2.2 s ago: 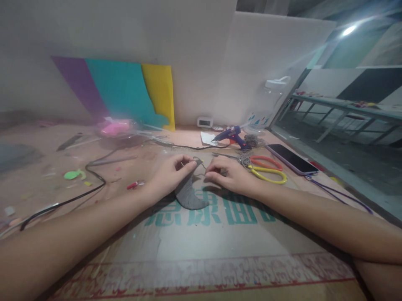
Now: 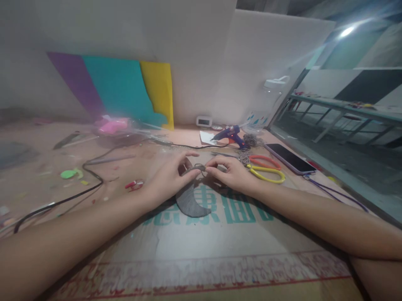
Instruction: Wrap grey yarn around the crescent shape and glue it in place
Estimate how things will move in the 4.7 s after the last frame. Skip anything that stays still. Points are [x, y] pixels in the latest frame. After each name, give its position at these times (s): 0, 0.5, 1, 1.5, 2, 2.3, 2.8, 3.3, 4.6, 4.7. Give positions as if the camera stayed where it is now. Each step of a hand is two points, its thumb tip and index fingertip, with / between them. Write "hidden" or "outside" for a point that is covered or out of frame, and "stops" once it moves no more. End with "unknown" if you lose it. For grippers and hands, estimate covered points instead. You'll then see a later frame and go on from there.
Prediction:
left hand: [199, 171]/[199, 159] [198, 170]/[199, 160] [199, 170]/[200, 161] [201, 175]/[205, 159] [199, 171]/[202, 160] [199, 170]/[204, 163] [199, 170]/[204, 164] [200, 172]/[205, 164] [201, 169]/[200, 175] [201, 170]/[201, 176]
right hand: [206, 168]/[205, 172] [207, 166]/[206, 174] [211, 162]/[207, 159] [205, 175]/[196, 155] [204, 170]/[201, 171] [206, 170]/[204, 172] [210, 164]/[205, 162] [207, 168]/[208, 172] [207, 173]/[206, 176] [207, 173]/[206, 176]

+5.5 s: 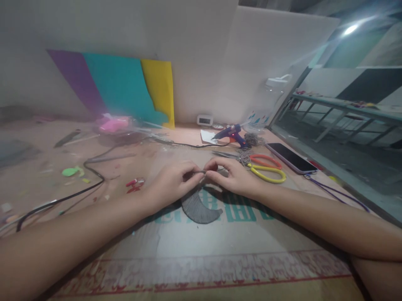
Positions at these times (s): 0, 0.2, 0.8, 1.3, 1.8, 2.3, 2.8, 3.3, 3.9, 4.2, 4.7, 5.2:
grey felt crescent: [193, 207] [193, 208] [195, 208] [197, 167] [197, 185] [201, 187] [200, 180] [197, 173] stops
blue hot glue gun: [231, 132] [231, 132] [231, 132] [231, 132] [231, 132] [231, 134] [249, 120] [244, 155] [244, 168] stops
left hand: [202, 175]/[197, 181] [202, 175]/[198, 181] [202, 176]/[200, 177] [195, 170]/[196, 170] [191, 185]/[203, 186] [199, 191]/[206, 186] [197, 185]/[207, 172] [195, 180]/[206, 171] [193, 177]/[203, 169] stops
right hand: [206, 174]/[205, 174] [207, 173]/[206, 176] [206, 173]/[208, 176] [216, 158]/[211, 161] [229, 141]/[231, 142] [233, 146]/[233, 136] [240, 128]/[240, 132] [235, 162]/[236, 159] [235, 173]/[244, 175] [234, 174]/[245, 175] stops

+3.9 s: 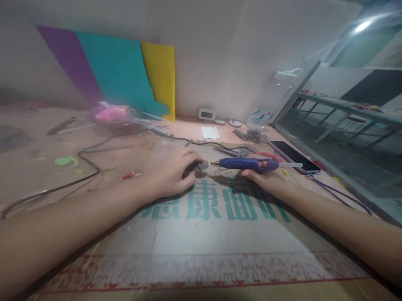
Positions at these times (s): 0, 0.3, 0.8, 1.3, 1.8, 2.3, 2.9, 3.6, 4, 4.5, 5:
grey felt crescent: [199, 166] [198, 166] [199, 166] [199, 166] [199, 167] [200, 166] [200, 166] [200, 166] [201, 167] [201, 167] [208, 170]
blue hot glue gun: [250, 165] [249, 165] [248, 166] [248, 166] [248, 166] [248, 165] [246, 164] [251, 142] [231, 122] [231, 126] [230, 126]
right hand: [238, 169]/[246, 172] [236, 171]/[247, 172] [238, 171]/[246, 172] [237, 170]/[249, 172] [237, 170]/[247, 172] [235, 170]/[246, 172] [235, 168]/[245, 171] [245, 148]/[242, 151] [230, 128]/[232, 131] [236, 131]/[244, 136] [215, 167]/[212, 165]

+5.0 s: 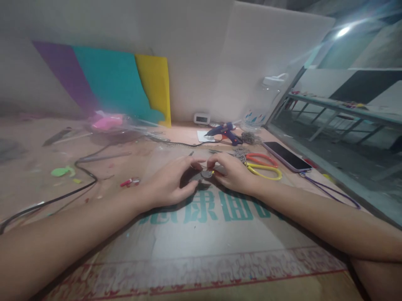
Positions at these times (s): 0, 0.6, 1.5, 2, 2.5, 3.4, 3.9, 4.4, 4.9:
left hand: [195, 182]/[204, 165] [198, 184]/[206, 165] [192, 173]/[195, 177] [193, 175]/[197, 176] [190, 171]/[195, 172] [189, 175]/[194, 174] stops
right hand: [212, 170]/[208, 169] [212, 174]/[209, 174] [211, 169]/[204, 167] [208, 170]/[207, 173] [225, 146]/[219, 148] [244, 128]/[250, 117] [235, 161]/[226, 155] [259, 152]/[259, 157] [265, 124]/[259, 121]

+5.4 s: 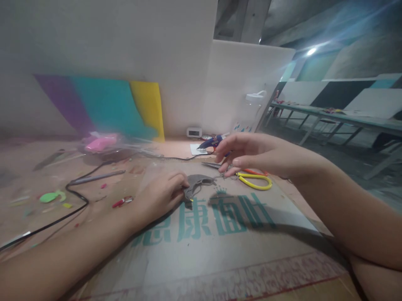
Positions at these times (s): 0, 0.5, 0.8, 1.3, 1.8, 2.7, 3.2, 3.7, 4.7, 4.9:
grey felt crescent: [193, 181] [194, 181] [194, 181] [194, 181] [194, 185] [192, 187] stops
left hand: [183, 190]/[186, 190] [182, 191]/[186, 190] [183, 190]/[187, 190] [182, 190]/[187, 191] [188, 185]/[196, 180] [181, 170]/[182, 170] [193, 180]/[194, 186] [167, 162]/[167, 155] [187, 190]/[185, 192] [185, 190]/[186, 194]
right hand: [231, 165]/[220, 154] [228, 167]/[228, 161] [228, 164]/[224, 161] [231, 172]/[221, 163] [218, 175]/[211, 168] [219, 152]/[217, 149] [207, 177]/[200, 175] [207, 178]/[200, 173] [206, 185]/[193, 179] [202, 187]/[189, 181]

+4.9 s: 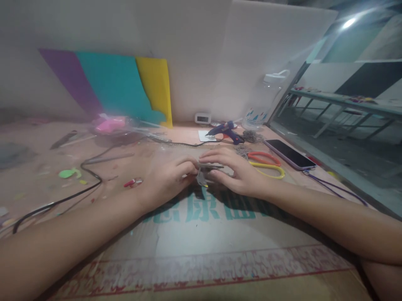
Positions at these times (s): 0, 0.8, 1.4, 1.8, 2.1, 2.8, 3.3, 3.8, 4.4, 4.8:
grey felt crescent: [203, 173] [202, 174] [198, 166] [197, 167] [197, 167] [196, 176] [199, 190] [207, 202] [208, 204] [208, 205]
left hand: [194, 175]/[195, 179] [193, 174]/[196, 178] [190, 171]/[190, 173] [190, 171]/[189, 172] [189, 169]/[189, 171] [192, 167]/[192, 167] [199, 163]/[192, 169] [204, 174]/[203, 161] [204, 176]/[205, 171] [201, 176]/[206, 169]
right hand: [212, 173]/[200, 166] [211, 168]/[209, 168] [210, 172]/[211, 175] [211, 175]/[213, 178] [211, 175]/[212, 178] [211, 171]/[206, 172] [212, 161]/[207, 162] [202, 176]/[212, 184] stops

